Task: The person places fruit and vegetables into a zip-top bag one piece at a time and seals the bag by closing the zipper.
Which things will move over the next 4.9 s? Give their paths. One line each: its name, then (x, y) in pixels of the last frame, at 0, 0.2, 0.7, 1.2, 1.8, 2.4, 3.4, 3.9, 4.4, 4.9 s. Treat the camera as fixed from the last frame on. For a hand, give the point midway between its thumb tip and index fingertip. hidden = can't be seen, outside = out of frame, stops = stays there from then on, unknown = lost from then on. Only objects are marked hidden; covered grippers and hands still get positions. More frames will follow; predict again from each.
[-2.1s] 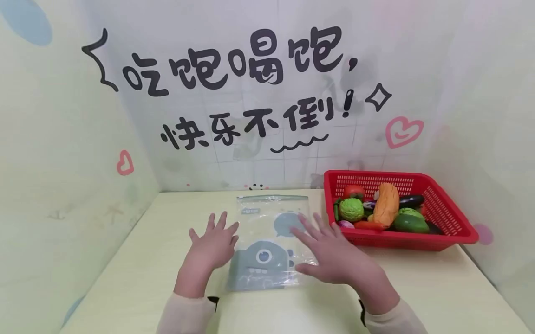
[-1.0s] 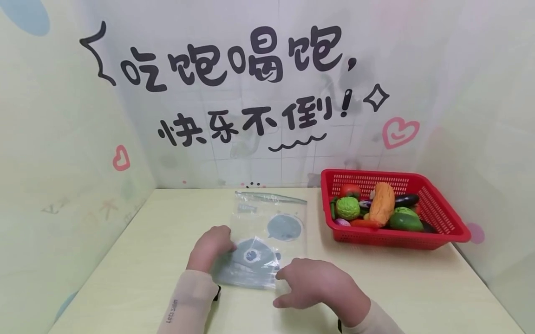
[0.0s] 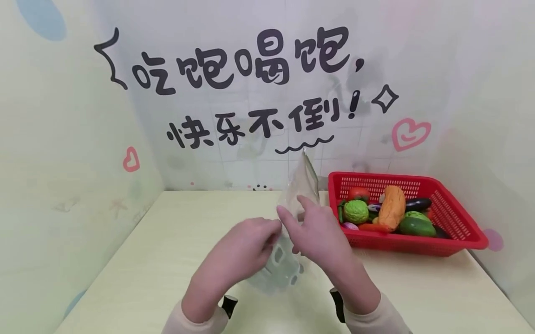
clear zip-top bag with green print: (288, 232) (297, 235) (271, 224) (263, 226) (291, 242) (290, 237) (297, 241) (299, 242) (296, 243) (294, 237)
long orange squash: (392, 207) (392, 207) (392, 207) (392, 207) (392, 207) (392, 207) (392, 207) (392, 207) (392, 207) (395, 196)
left hand: (262, 241) (288, 260) (237, 180) (248, 192) (283, 222) (252, 208) (263, 223) (264, 223) (262, 220) (267, 201)
right hand: (279, 203) (286, 210) (262, 241) (263, 266) (283, 220) (317, 200) (319, 195) (350, 180) (378, 190) (385, 170)

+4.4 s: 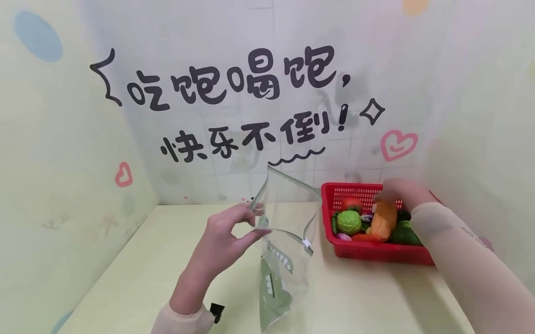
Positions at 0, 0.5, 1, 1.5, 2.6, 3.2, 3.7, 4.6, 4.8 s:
clear zip-top bag with green print: (286, 250) (284, 244) (286, 241) (283, 246) (280, 239) (279, 237) (267, 231) (267, 235) (268, 236)
long orange squash: (384, 220) (381, 202) (373, 165) (299, 227) (277, 268) (274, 267) (262, 259) (256, 267) (256, 268)
dark green avocado: (405, 234) (405, 234) (405, 234) (405, 234) (405, 234) (405, 234) (391, 219) (361, 190) (331, 165)
left hand: (253, 230) (258, 210) (268, 207) (278, 215) (251, 189) (250, 189) (242, 184) stops
right hand: (369, 198) (375, 179) (411, 155) (304, 201) (319, 196) (373, 214) unknown

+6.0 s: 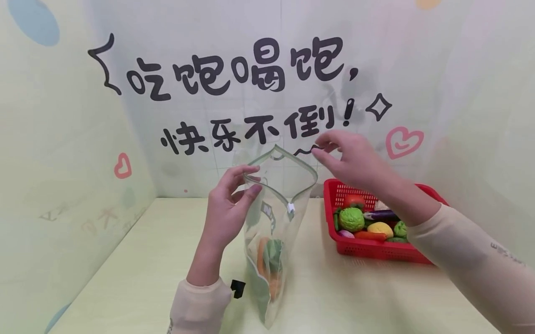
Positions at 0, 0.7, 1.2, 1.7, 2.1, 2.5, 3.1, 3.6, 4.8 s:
long orange squash: (267, 268) (267, 267) (267, 267) (266, 267) (267, 268) (265, 266) (267, 265) (266, 255) (275, 259)
dark green avocado: (275, 255) (276, 256) (275, 256) (273, 257) (275, 258) (272, 260) (275, 262) hidden (280, 230)
long purple eggplant: (385, 215) (385, 215) (372, 216) (395, 202) (385, 188) (378, 164) hidden (280, 246) (280, 272)
left hand: (251, 178) (251, 179) (251, 180) (252, 181) (252, 181) (251, 182) (258, 187) (258, 188) (251, 180)
right hand: (305, 152) (356, 195) (362, 222) (373, 192) (392, 171) (399, 168) (331, 188) (302, 198) (307, 198)

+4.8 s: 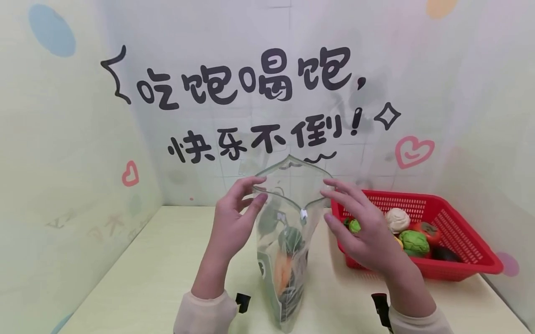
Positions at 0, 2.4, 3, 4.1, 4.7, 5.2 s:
clear zip-top bag with green print: (286, 241) (292, 240) (295, 246) (277, 248) (289, 249) (291, 254)
long orange squash: (283, 271) (288, 272) (290, 277) hidden (282, 296) (285, 291)
dark green avocado: (290, 241) (294, 240) (297, 244) (279, 251) (304, 257) hidden
long purple eggplant: (293, 288) (300, 288) (302, 293) (284, 290) (292, 307) (293, 303)
orange-red persimmon: (425, 233) hidden (370, 146) (267, 263) (296, 277) (305, 284)
yellow lemon: (398, 242) (398, 242) (398, 242) (398, 242) (390, 225) (385, 213)

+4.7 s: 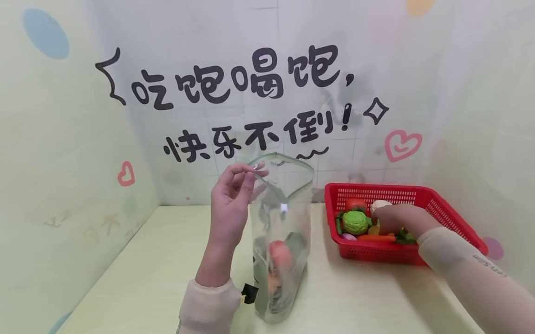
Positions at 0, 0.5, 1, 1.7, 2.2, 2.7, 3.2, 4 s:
clear zip-top bag with green print: (280, 238) (282, 243) (286, 243) (287, 237) (294, 230) stops
dark green avocado: (294, 245) hidden hidden (295, 242) (303, 235) stops
long purple eggplant: (283, 292) (284, 289) (287, 288) (295, 286) (305, 281) stops
orange-red persimmon: (279, 254) (287, 261) (290, 262) (291, 258) (303, 254) stops
yellow lemon: (376, 215) (372, 202) (345, 169) (275, 241) (284, 236) (290, 232) (287, 233) (285, 234)
left hand: (248, 175) (254, 180) (262, 181) (250, 176) (251, 177) (259, 177) stops

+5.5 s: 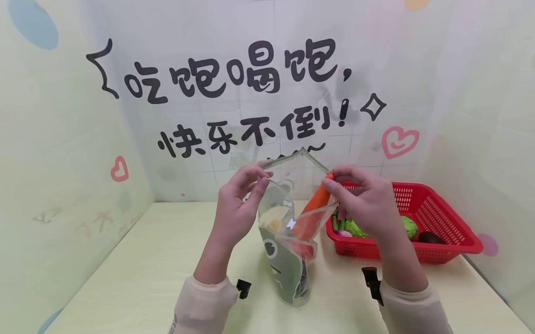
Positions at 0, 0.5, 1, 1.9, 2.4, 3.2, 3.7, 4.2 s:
orange-red persimmon: (303, 250) (300, 249) (293, 259) (295, 270) stops
yellow lemon: (273, 224) (274, 226) (272, 236) (272, 240) (271, 241) (271, 240) (271, 239) (266, 230)
orange carrot: (313, 210) (303, 223) (297, 220) (302, 232) (300, 232) (299, 230) (298, 231) (292, 237)
small green cabbage: (407, 227) (407, 227) (407, 227) (407, 227) (394, 200) (368, 145) (289, 148) (256, 245)
left hand: (260, 180) (256, 178) (242, 169) (245, 172) stops
right hand: (318, 181) (313, 178) (306, 183) (369, 205) unknown

